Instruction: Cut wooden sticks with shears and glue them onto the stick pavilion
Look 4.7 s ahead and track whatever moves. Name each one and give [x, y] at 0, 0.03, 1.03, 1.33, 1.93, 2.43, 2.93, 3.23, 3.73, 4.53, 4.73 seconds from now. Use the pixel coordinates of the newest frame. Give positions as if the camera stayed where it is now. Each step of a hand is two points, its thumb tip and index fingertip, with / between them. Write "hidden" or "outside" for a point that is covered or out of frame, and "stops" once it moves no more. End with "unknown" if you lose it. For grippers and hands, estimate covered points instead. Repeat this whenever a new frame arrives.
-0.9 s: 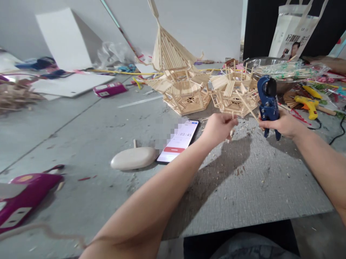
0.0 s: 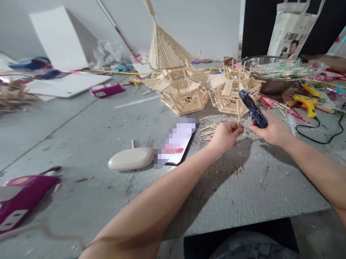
blue shears: [253, 109] [254, 108] [258, 117] [263, 112] [268, 108] [268, 109] [268, 109] [263, 112] [261, 112] [244, 119] [243, 120]
long wooden stick: [238, 115] [241, 116] [249, 129] [250, 127] [251, 127] [251, 126] [251, 125] [251, 125] [250, 126] [240, 105] [243, 106]

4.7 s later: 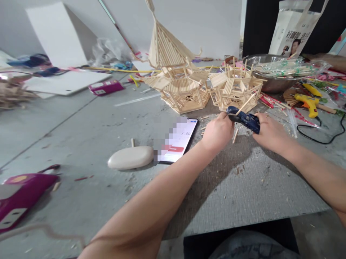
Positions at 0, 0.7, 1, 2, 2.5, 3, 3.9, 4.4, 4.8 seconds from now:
blue shears: [244, 119] [244, 121] [266, 145] [268, 152] [275, 134] [249, 109] [249, 119] [254, 109] [251, 109]
long wooden stick: [244, 105] [244, 106] [253, 126] [249, 126] [247, 127] [251, 120] [246, 118] [242, 117] [242, 119]
short wooden stick: hidden hidden hidden hidden hidden [237, 135] [238, 131] [237, 119] [237, 119]
left hand: [231, 122]/[231, 123] [231, 124]/[230, 127] [241, 143]/[239, 147] [244, 152]/[242, 157] [239, 142]/[235, 148] [238, 141]/[233, 146] [243, 133]/[237, 140] [244, 122]/[243, 130] [245, 121]/[240, 130]
right hand: [255, 131]/[252, 119] [256, 132]/[255, 125] [262, 151]/[268, 153] [260, 158]/[274, 163] [267, 144]/[277, 147] [255, 119]/[255, 116] [259, 126]/[257, 121] [249, 129]/[253, 126] [246, 131]/[250, 127]

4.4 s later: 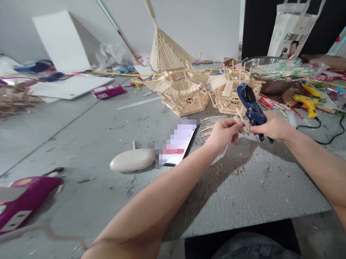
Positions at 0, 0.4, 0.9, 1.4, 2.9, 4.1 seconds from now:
blue shears: [253, 110] [250, 111] [247, 119] [246, 112] [248, 122] [251, 121]
long wooden stick: [242, 119] [242, 120] [235, 121] [233, 118] [244, 134] [246, 134]
left hand: [244, 123]/[242, 132] [244, 122]/[240, 131] [239, 122]/[236, 127] [238, 118]/[235, 127] [247, 140]/[247, 145] [248, 141]/[245, 147]
right hand: [249, 130]/[252, 127] [246, 132]/[250, 128] [243, 133]/[242, 122] [241, 130]/[245, 124] [249, 133]/[246, 129] [250, 135]/[249, 133]

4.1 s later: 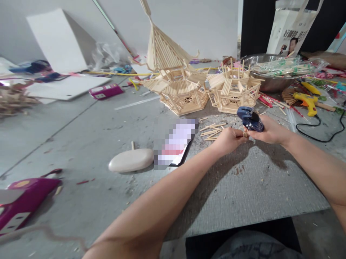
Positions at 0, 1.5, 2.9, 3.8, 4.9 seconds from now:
blue shears: [250, 119] [242, 119] [264, 146] [264, 146] [273, 123]
long wooden stick: [245, 133] [233, 113] hidden hidden hidden
left hand: [247, 140]/[244, 145] [230, 121]/[229, 126] [241, 144]/[241, 149] [241, 143]/[241, 149] [224, 130]/[223, 135]
right hand: [249, 134]/[248, 132] [254, 129]/[252, 117] [254, 137]/[269, 156] [253, 137]/[267, 155] [277, 110]/[264, 131]

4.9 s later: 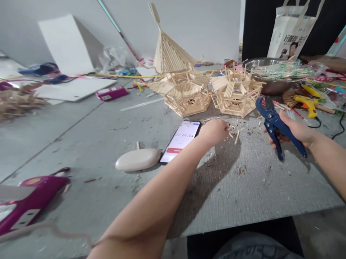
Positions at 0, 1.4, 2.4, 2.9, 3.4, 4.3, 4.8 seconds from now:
blue shears: [275, 124] [266, 113] [264, 114] [264, 114] [263, 115] [260, 119] [256, 121]
left hand: [226, 131]/[225, 135] [235, 133]/[235, 135] [232, 132]/[231, 136] [232, 129]/[233, 130] [233, 129]/[233, 127] [233, 126]/[237, 124] [236, 127]/[240, 121]
right hand: [278, 111]/[266, 132] [272, 103]/[251, 118] [269, 105]/[249, 121] [264, 110]/[251, 119] [262, 113]/[252, 121] [257, 124]/[248, 123] [255, 129]/[242, 126]

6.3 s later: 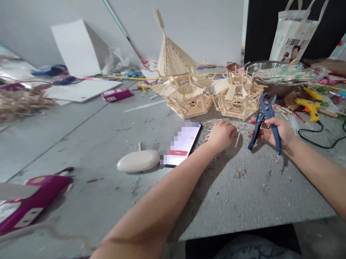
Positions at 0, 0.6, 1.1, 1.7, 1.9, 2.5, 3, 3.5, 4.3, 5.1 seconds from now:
blue shears: [266, 118] [263, 121] [259, 125] [264, 121] [262, 120] [275, 116] [271, 116] [264, 122] [259, 125] [259, 149]
left hand: [235, 131]/[236, 133] [242, 140]/[245, 135] [238, 138]/[243, 134] [241, 135]/[240, 126] [241, 137]/[242, 128] [239, 137]/[235, 124] [242, 130]/[243, 124] [249, 135]/[246, 127] [249, 136]/[243, 121] [249, 142]/[240, 144]
right hand: [265, 122]/[255, 117] [262, 126]/[251, 121] [259, 128]/[252, 125] [261, 126]/[256, 122] [262, 127]/[256, 121] [272, 120]/[272, 116] [268, 123]/[263, 115] [257, 133]/[254, 126] [254, 134]/[250, 135] [278, 109]/[274, 108]

